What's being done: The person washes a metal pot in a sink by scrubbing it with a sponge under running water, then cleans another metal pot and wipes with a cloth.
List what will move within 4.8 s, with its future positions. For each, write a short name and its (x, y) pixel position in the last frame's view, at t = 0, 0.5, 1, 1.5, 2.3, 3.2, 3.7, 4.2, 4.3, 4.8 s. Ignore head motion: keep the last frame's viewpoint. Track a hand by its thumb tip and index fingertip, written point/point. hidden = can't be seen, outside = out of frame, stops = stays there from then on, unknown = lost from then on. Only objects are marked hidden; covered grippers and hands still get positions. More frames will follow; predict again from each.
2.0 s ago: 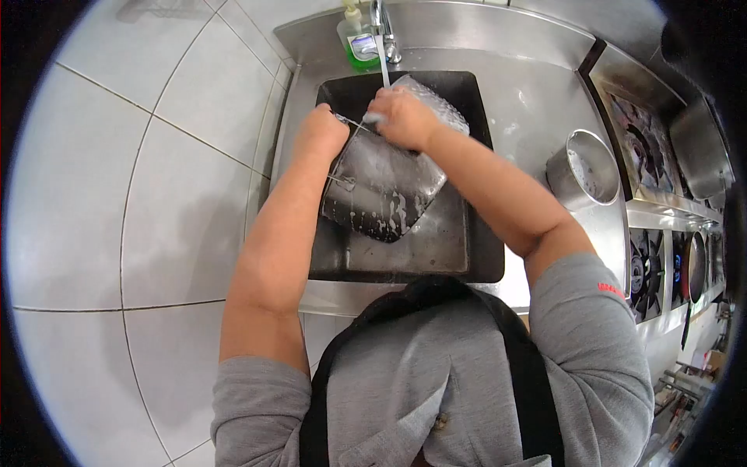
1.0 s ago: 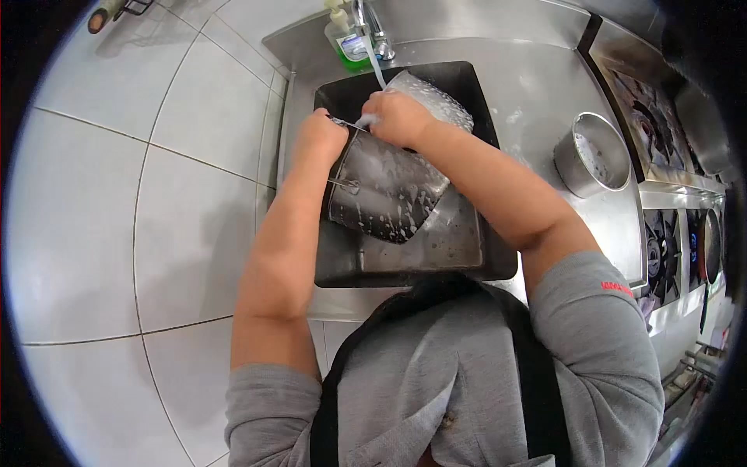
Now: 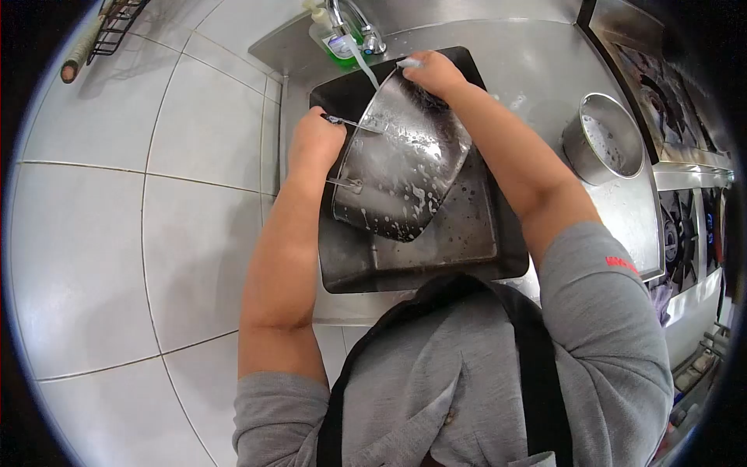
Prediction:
large steel pot with handles: (399, 158) (398, 161) (393, 164) (383, 175) (391, 171) (395, 156) (409, 140) (408, 143) (409, 137) (400, 153)
blue-gray scouring sponge: (409, 64) (389, 89) (376, 107) (395, 125) (397, 125) (410, 66) (424, 61) (394, 84) (416, 60) (363, 107)
left hand: (340, 120)/(328, 116) (336, 122)/(323, 115) (334, 122)/(322, 110) (325, 130)/(321, 123) (329, 124)/(323, 114) (336, 117)/(325, 112) (337, 115)/(327, 113) (339, 120)/(326, 119) stops
right hand: (398, 76)/(402, 67) (390, 92)/(391, 79) (380, 112)/(371, 98) (393, 128)/(386, 117) (397, 132)/(385, 120) (403, 68)/(402, 62) (422, 65)/(422, 58) (399, 87)/(394, 75) (415, 63)/(414, 51) (377, 98)/(371, 87)

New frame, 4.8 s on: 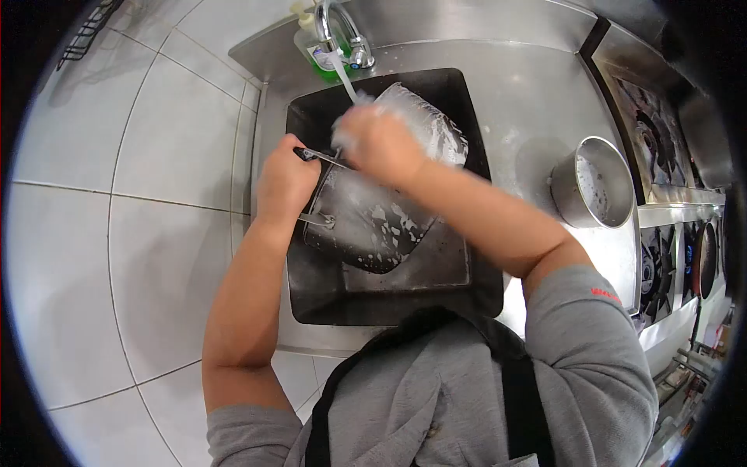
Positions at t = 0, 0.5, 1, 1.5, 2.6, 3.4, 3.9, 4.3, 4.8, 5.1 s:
large steel pot with handles: (379, 193) (372, 197) (387, 190) (393, 193) (347, 245) (366, 227) (372, 227) (375, 217) (366, 211) (368, 206)
blue-gray scouring sponge: (343, 138) (380, 149) (372, 215) (373, 207) (383, 164) (299, 300) (363, 241) (412, 128) (384, 214) (410, 110)
left hand: (309, 156)/(299, 149) (324, 134)/(310, 121) (328, 140)/(315, 113) (323, 146)/(309, 124) (295, 290)/(285, 286) (307, 278)/(296, 275) (296, 276)/(281, 262) (328, 253)/(310, 262) (347, 290)/(308, 273) (348, 291)/(311, 278)
right hand: (359, 129)/(354, 114) (387, 158)/(386, 138) (359, 249)/(354, 240) (357, 245)/(355, 234) (379, 171)/(383, 151) (304, 304)/(301, 294) (348, 266)/(328, 251) (411, 136)/(414, 116) (394, 227)/(379, 205) (406, 115)/(408, 115)

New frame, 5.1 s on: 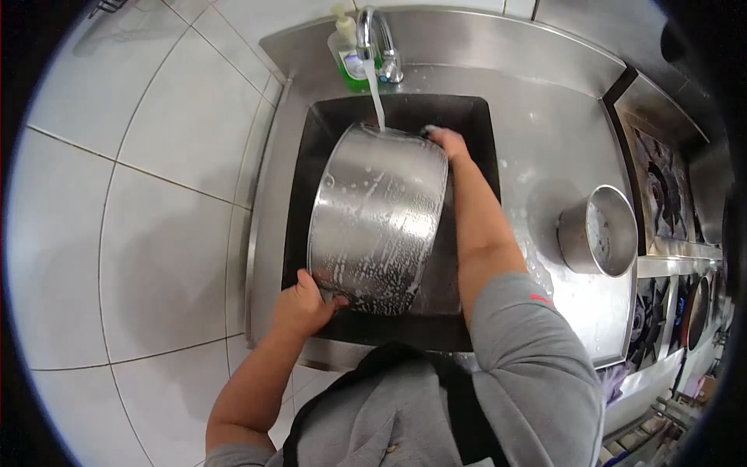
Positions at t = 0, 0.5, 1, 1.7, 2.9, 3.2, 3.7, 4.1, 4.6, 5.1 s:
large steel pot with handles: (376, 218) (368, 229) (363, 242) (375, 219) (374, 246) (384, 225) (386, 219) (380, 238) (380, 244) (385, 225)
blue-gray scouring sponge: (431, 131) (363, 256) (332, 210) (376, 113) (349, 150) (336, 279) (337, 237) (338, 199) (360, 167) (421, 172)
right hand: (426, 135)/(428, 135) (369, 271)/(361, 252) (330, 210)/(329, 186) (369, 119)/(372, 117) (353, 159)/(359, 149) (343, 314)/(330, 306) (380, 121)/(382, 119) (343, 220)/(339, 201) (366, 174)/(369, 159) (418, 185)/(421, 163)

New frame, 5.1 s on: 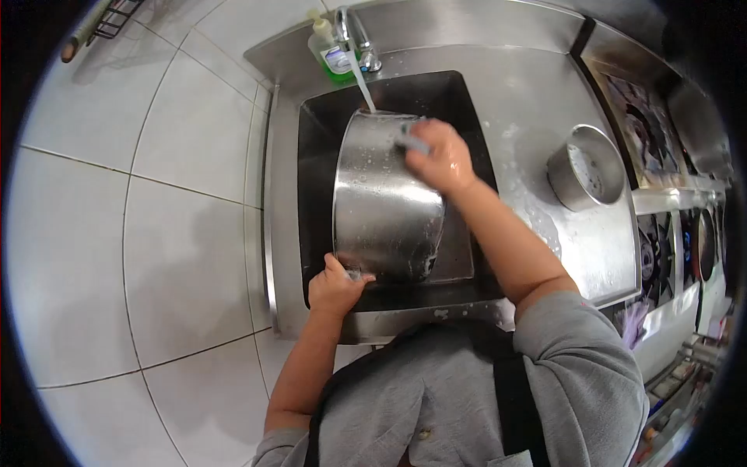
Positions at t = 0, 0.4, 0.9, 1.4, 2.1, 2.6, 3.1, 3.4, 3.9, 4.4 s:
large steel pot with handles: (389, 196) (388, 192) (393, 193) (391, 197) (391, 196) (393, 195) (394, 201) (387, 204) (396, 211) (420, 198)
blue-gray scouring sponge: (412, 140) (418, 111) (356, 199) (351, 211) (343, 213) (340, 186) (338, 160) (415, 149) (444, 228) (476, 210)
left hand: (372, 276)/(333, 260) (369, 277)/(330, 263) (369, 279)/(334, 260) (369, 278)/(333, 259) (369, 278)/(332, 258) (369, 279)/(330, 261) (372, 283)/(332, 259) (373, 282)/(327, 253) (367, 141)/(358, 153) (383, 140)/(376, 145)
right hand: (412, 151)/(411, 132) (413, 115)/(417, 110) (366, 218)/(353, 198) (362, 237)/(351, 222) (354, 236)/(340, 226) (375, 103)/(373, 104) (348, 181)/(339, 161) (416, 160)/(420, 143) (443, 238)/(446, 213) (471, 218)/(476, 191)

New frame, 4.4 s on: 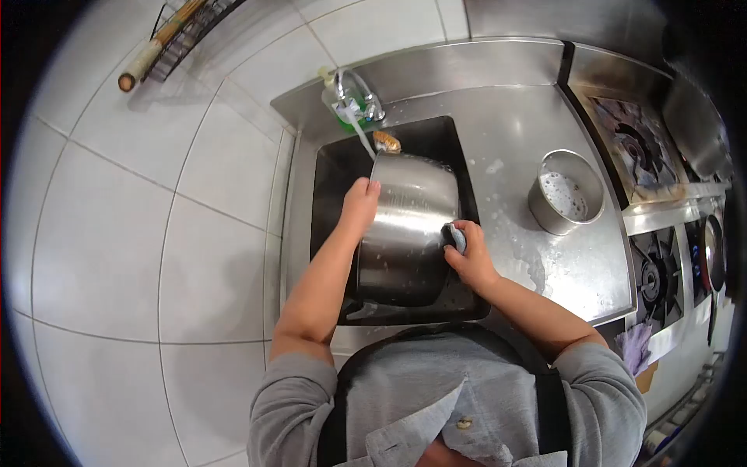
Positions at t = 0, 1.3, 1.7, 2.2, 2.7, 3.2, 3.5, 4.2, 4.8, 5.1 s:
large steel pot with handles: (406, 228) (368, 211) (366, 209) (367, 207) (367, 205) (368, 211) (376, 206) (368, 205) (382, 217) (381, 216)
blue-gray scouring sponge: (454, 237) (345, 192) (366, 144) (329, 193) (333, 225) (326, 171) (396, 205) (390, 185) (388, 172) (398, 195)
left hand: (376, 180)/(372, 184) (324, 207)/(326, 213) (323, 206)/(325, 211) (322, 210)/(322, 213) (318, 210)/(321, 212) (320, 218)/(319, 218) (335, 203)/(333, 203) (313, 198)/(330, 199) (317, 222)/(319, 224) (319, 235)/(337, 241)
right hand: (450, 245)/(455, 221) (350, 198)/(344, 181) (364, 146)/(372, 140) (331, 193)/(332, 185) (339, 226)/(330, 215) (331, 179)/(331, 168) (398, 218)/(391, 194) (384, 194)/(385, 176) (386, 180)/(387, 163) (399, 203)/(399, 186)

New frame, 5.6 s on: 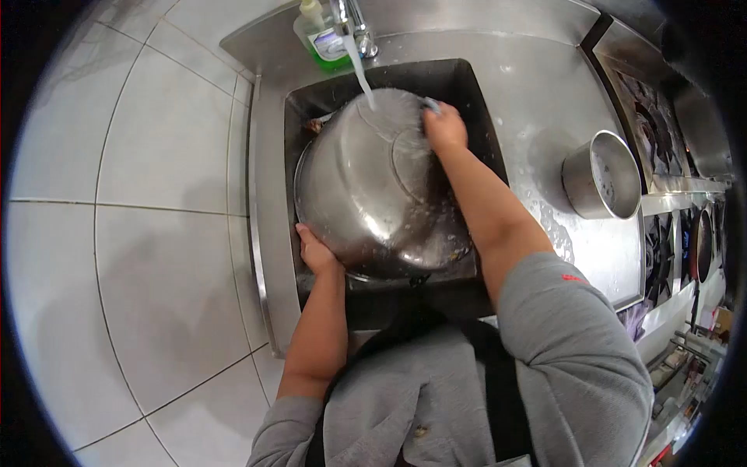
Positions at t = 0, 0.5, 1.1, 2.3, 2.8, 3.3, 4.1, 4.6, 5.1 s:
blue-gray scouring sponge: (431, 107) (455, 208) (476, 212) (475, 200) (439, 220) (436, 176) (432, 235) (475, 240) (443, 234)
right hand: (429, 108)/(434, 104) (451, 214)/(453, 197) (470, 206)/(476, 201) (463, 200)/(471, 188) (433, 222)/(438, 203) (432, 180)/(434, 160) (426, 238)/(431, 215) (464, 233)/(475, 230) (435, 238)/(444, 218)

